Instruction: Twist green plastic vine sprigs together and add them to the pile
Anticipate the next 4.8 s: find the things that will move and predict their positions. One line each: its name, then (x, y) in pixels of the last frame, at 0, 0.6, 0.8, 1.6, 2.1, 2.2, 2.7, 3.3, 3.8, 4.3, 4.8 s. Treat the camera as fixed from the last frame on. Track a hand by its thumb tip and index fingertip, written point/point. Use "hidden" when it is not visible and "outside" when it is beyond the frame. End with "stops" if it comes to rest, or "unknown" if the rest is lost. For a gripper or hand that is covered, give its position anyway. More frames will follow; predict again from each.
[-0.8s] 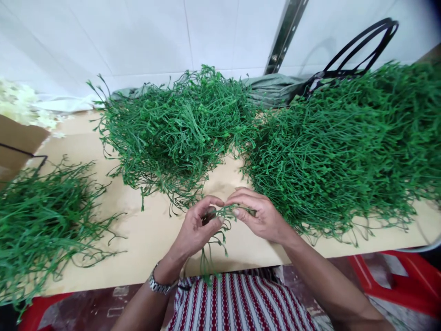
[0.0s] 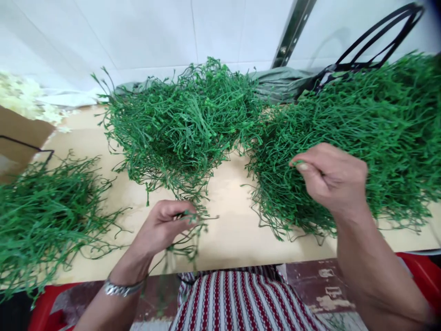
bunch of green plastic vine sprigs: (189, 228) (218, 218) (219, 217) (230, 234) (224, 211) (222, 207) (226, 206) (224, 210) (227, 214) (224, 215) (232, 270)
left hand: (207, 220)/(201, 231) (226, 213)/(225, 218) (227, 210)/(224, 218) (227, 229)/(217, 240) (230, 207)/(228, 213) (228, 203)/(227, 210) (226, 200)/(229, 203) (224, 206)/(218, 213) (226, 212)/(219, 214) (233, 214)/(225, 219) (228, 269)/(224, 288)
right hand: (281, 173)/(273, 176) (226, 209)/(227, 211) (231, 207)/(232, 212) (240, 224)/(249, 235) (232, 206)/(235, 212) (231, 204)/(231, 207) (229, 202)/(229, 200) (227, 210)/(230, 211) (232, 210)/(233, 213) (233, 213)/(230, 213) (246, 274)/(264, 276)

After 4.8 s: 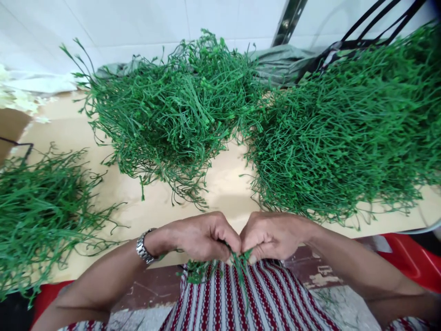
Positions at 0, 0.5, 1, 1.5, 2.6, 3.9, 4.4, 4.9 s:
bunch of green plastic vine sprigs: (234, 260) (223, 201) (220, 208) (227, 206) (239, 196) (231, 198) (234, 198) (233, 221)
left hand: (230, 261)/(227, 279) (231, 190)/(221, 197) (225, 185)/(218, 195) (228, 182)/(229, 184) (235, 171)/(230, 176) (228, 165)/(223, 176) (240, 199)/(233, 192) (226, 221)/(223, 233)
right hand: (249, 264)/(266, 264) (222, 204)/(219, 195) (224, 204)/(227, 210) (226, 197)/(220, 194) (234, 189)/(225, 188) (231, 201)/(227, 186) (236, 198)/(234, 198) (240, 223)/(244, 230)

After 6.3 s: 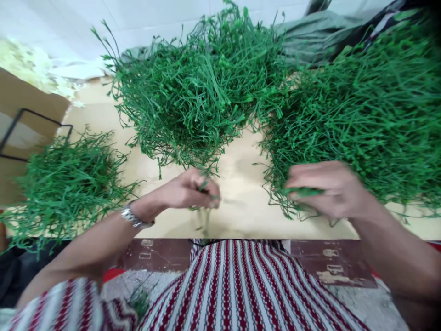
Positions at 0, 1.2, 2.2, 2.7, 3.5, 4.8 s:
bunch of green plastic vine sprigs: (205, 193) (238, 188) (247, 201) (224, 210) (247, 207) (232, 196)
left hand: (220, 211)/(219, 217) (242, 176)/(238, 182) (238, 200)/(239, 209) (227, 210)/(225, 225) (221, 204)/(230, 213) (225, 177)/(224, 185)
right hand: (282, 197)/(289, 206) (238, 192)/(236, 179) (249, 203)/(256, 209) (268, 217)/(271, 220) (239, 210)/(241, 214) (226, 200)/(230, 204)

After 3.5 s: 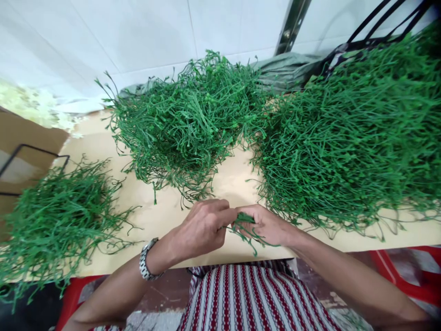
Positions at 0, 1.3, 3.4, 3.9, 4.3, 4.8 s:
bunch of green plastic vine sprigs: (243, 223) (227, 213) hidden hidden hidden hidden
left hand: (217, 222)/(227, 231) (218, 195)/(218, 203) unknown
right hand: (235, 227)/(238, 231) (222, 217)/(226, 221) unknown

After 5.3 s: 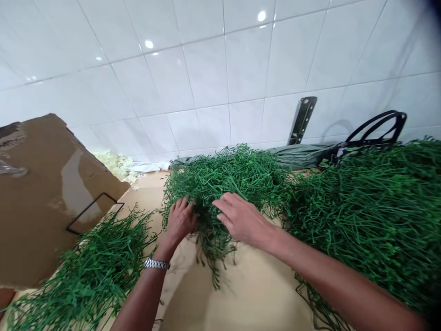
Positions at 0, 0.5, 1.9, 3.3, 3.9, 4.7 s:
bunch of green plastic vine sprigs: hidden hidden (296, 329) outside outside outside
left hand: (197, 213)/(198, 201) (200, 224)/(200, 212) (233, 243)/(232, 231) (267, 292)/(265, 276) (288, 302)/(290, 306) outside
right hand: (222, 215)/(216, 209) (233, 183)/(229, 175) (303, 307)/(294, 300) (282, 294)/(272, 284) (296, 305)/(288, 298) outside

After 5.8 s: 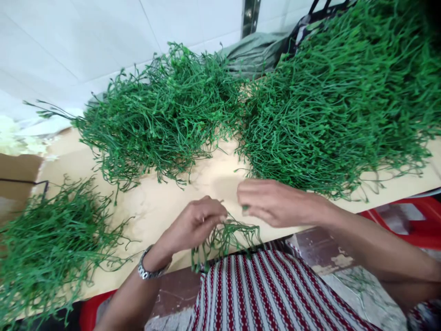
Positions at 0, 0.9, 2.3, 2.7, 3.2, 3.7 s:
bunch of green plastic vine sprigs: (224, 235) (230, 223) (233, 223) (233, 223) (233, 237) (216, 222)
left hand: (223, 218)/(226, 229) (217, 207)/(224, 195) (224, 206)/(227, 215) (226, 211)/(230, 218) (224, 225)/(219, 238) (226, 198)/(225, 204)
right hand: (247, 210)/(250, 216) (223, 209)/(215, 196) (228, 214)/(231, 210) (230, 213)/(235, 212) (247, 210)/(251, 216) (239, 192)/(232, 192)

